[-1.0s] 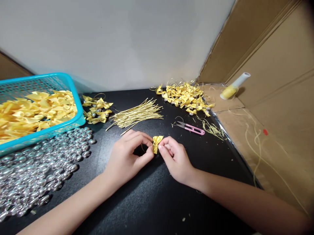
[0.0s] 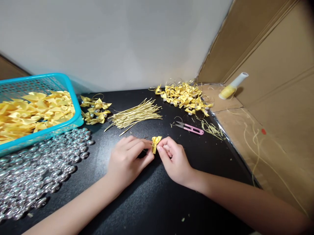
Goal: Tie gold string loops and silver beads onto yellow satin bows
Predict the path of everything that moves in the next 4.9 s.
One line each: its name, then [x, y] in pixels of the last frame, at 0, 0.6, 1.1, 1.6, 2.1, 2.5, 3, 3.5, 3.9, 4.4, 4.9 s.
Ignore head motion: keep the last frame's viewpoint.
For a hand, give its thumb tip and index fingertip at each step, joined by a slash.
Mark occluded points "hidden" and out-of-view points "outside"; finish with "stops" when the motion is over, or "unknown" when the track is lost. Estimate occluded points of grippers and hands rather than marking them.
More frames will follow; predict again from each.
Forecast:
yellow satin bow with silver bead: [156, 143] [155, 142] [161, 137] hidden hidden [173, 72] [165, 90] [162, 87] [165, 88] [162, 85] [176, 87]
gold string loop: hidden hidden [145, 129] hidden hidden hidden [135, 78] [131, 84] [131, 80] [137, 79] [141, 93]
left hand: [153, 149]/[150, 152] [149, 147]/[150, 146] [133, 134]/[133, 129] unknown
right hand: [159, 148]/[160, 153] [159, 147]/[158, 151] [161, 143]/[162, 142] unknown

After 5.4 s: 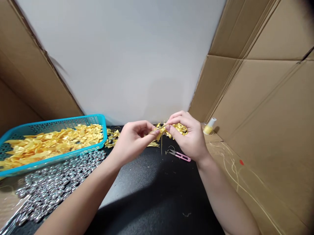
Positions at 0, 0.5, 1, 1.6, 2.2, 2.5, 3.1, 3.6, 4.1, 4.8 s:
yellow satin bow with silver bead: [162, 129] [158, 126] [160, 128] [155, 141] [154, 150] [153, 156] [154, 168] [154, 169] stops
pink thread snips: [181, 155] [181, 155] [181, 155] [181, 155] [181, 155] [181, 155] [180, 154] [174, 151] [163, 163] [162, 162]
needle with yellow thread: [162, 144] [159, 156] [156, 168] [155, 156] [158, 161] [158, 170] [171, 180] [172, 181] [172, 180] [168, 180]
gold string loop: [153, 132] [148, 128] [151, 130] [144, 137] [144, 150] [143, 154] [144, 166] [144, 166] [145, 169] [147, 165]
left hand: [162, 131]/[155, 138] [156, 127]/[152, 133] [160, 130]/[157, 130] [154, 140]/[155, 139] [152, 151]/[149, 153] [153, 156]/[151, 156] [153, 167]/[153, 169] [153, 169]/[154, 172] [153, 170]/[155, 173] [153, 173]/[155, 174]
right hand: [168, 125]/[166, 129] [163, 127]/[163, 128] [164, 126]/[163, 130] [171, 155]/[171, 149] [158, 163]/[168, 174] [160, 178]/[166, 190] [180, 158]/[181, 152] [176, 155]/[176, 153] [165, 167]/[169, 166] [163, 167]/[166, 164]

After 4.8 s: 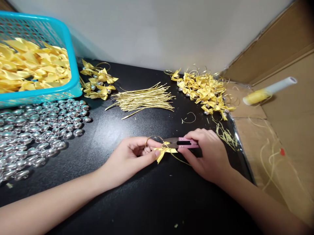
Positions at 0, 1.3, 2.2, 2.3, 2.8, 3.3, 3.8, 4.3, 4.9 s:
yellow satin bow with silver bead: [164, 150] [167, 153] [164, 151] [163, 151] [163, 152] [163, 149] [161, 145] [141, 132] [152, 176]
pink thread snips: [181, 143] [183, 177] [182, 148] [181, 148] [180, 149] [190, 142] [193, 120] [197, 124] [197, 124]
needle with yellow thread: [181, 161] hidden [182, 161] [181, 160] [178, 161] outside stops
gold string loop: [153, 139] [156, 157] [146, 146] [146, 146] [146, 149] [146, 147] [145, 141] [117, 135] [134, 171]
left hand: [162, 153]/[165, 153] [164, 157]/[166, 157] [162, 151]/[160, 152] [162, 151]/[160, 153] [162, 152]/[161, 154] [160, 150]/[159, 151] [159, 146]/[156, 146] [140, 143]/[137, 132] [135, 172]/[137, 163]
right hand: [179, 146]/[183, 141] [171, 157]/[172, 161] [179, 153]/[182, 144] [178, 153]/[182, 145] [177, 156]/[182, 145] [187, 144]/[188, 139] [192, 124]/[192, 115] [169, 171]/[172, 172] [151, 188]/[152, 180]

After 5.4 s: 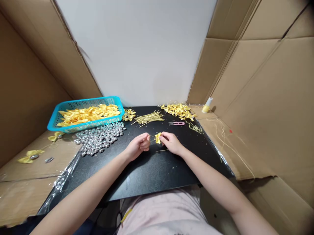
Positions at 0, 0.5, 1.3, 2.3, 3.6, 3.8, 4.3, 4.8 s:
yellow satin bow with silver bead: [158, 138] [157, 146] [150, 142] [153, 144] [151, 136] [157, 139] [161, 148] [160, 149]
gold string loop: [152, 138] [156, 140] [157, 134] [158, 138] [157, 137] [161, 137] [169, 131] [168, 131]
left hand: [150, 134]/[148, 142] [156, 141]/[153, 148] [153, 138]/[151, 142] [156, 141]/[157, 145] [151, 134]/[151, 135] [154, 137]/[155, 138] [159, 147]/[159, 148] [160, 147]/[158, 150]

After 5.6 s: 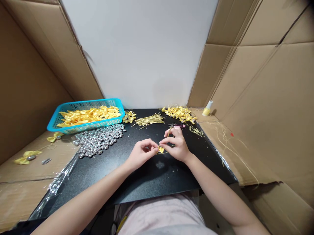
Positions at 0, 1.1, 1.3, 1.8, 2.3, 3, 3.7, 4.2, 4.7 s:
yellow satin bow with silver bead: [161, 149] [156, 144] [157, 145] [157, 141] [159, 143] [153, 138] [148, 138] [154, 141] [154, 141]
pink thread snips: [178, 125] [178, 125] [177, 125] [170, 126] [168, 144] [175, 130] [180, 129] stops
gold string loop: [169, 133] [173, 135] [163, 169] hidden hidden [161, 151] [161, 151] [166, 150] [169, 142]
left hand: [161, 149]/[158, 151] [157, 145]/[154, 146] [157, 146]/[154, 148] [153, 145]/[154, 146] [153, 148]/[155, 150] [153, 141]/[150, 142] [147, 141]/[148, 135] [155, 151]/[158, 150] [155, 148]/[155, 151]
right hand: [160, 144]/[160, 145] [185, 119]/[183, 122] [179, 126]/[180, 123] [174, 128]/[172, 130] [171, 147]/[171, 150] [175, 133]/[177, 134] [177, 144]/[176, 144] [176, 144]/[178, 145] [179, 137]/[180, 139]

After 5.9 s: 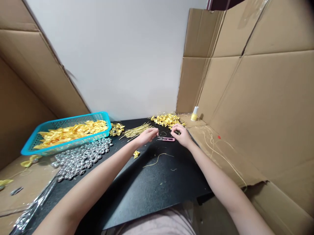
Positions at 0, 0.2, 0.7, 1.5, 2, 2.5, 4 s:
gold string loop: [163, 134] [154, 131] [146, 138] stops
left hand: [160, 128]/[158, 136] [159, 129]/[157, 133] [135, 157]/[137, 153] [143, 154]/[142, 157] [141, 154]/[142, 149] [142, 152]/[143, 153] [143, 154]/[143, 153]
right hand: [172, 132]/[173, 135] [181, 131]/[181, 135] [170, 137]/[168, 138] [142, 161]/[144, 159] [145, 151]/[146, 152] [140, 155]/[146, 148] [144, 156]/[147, 149]

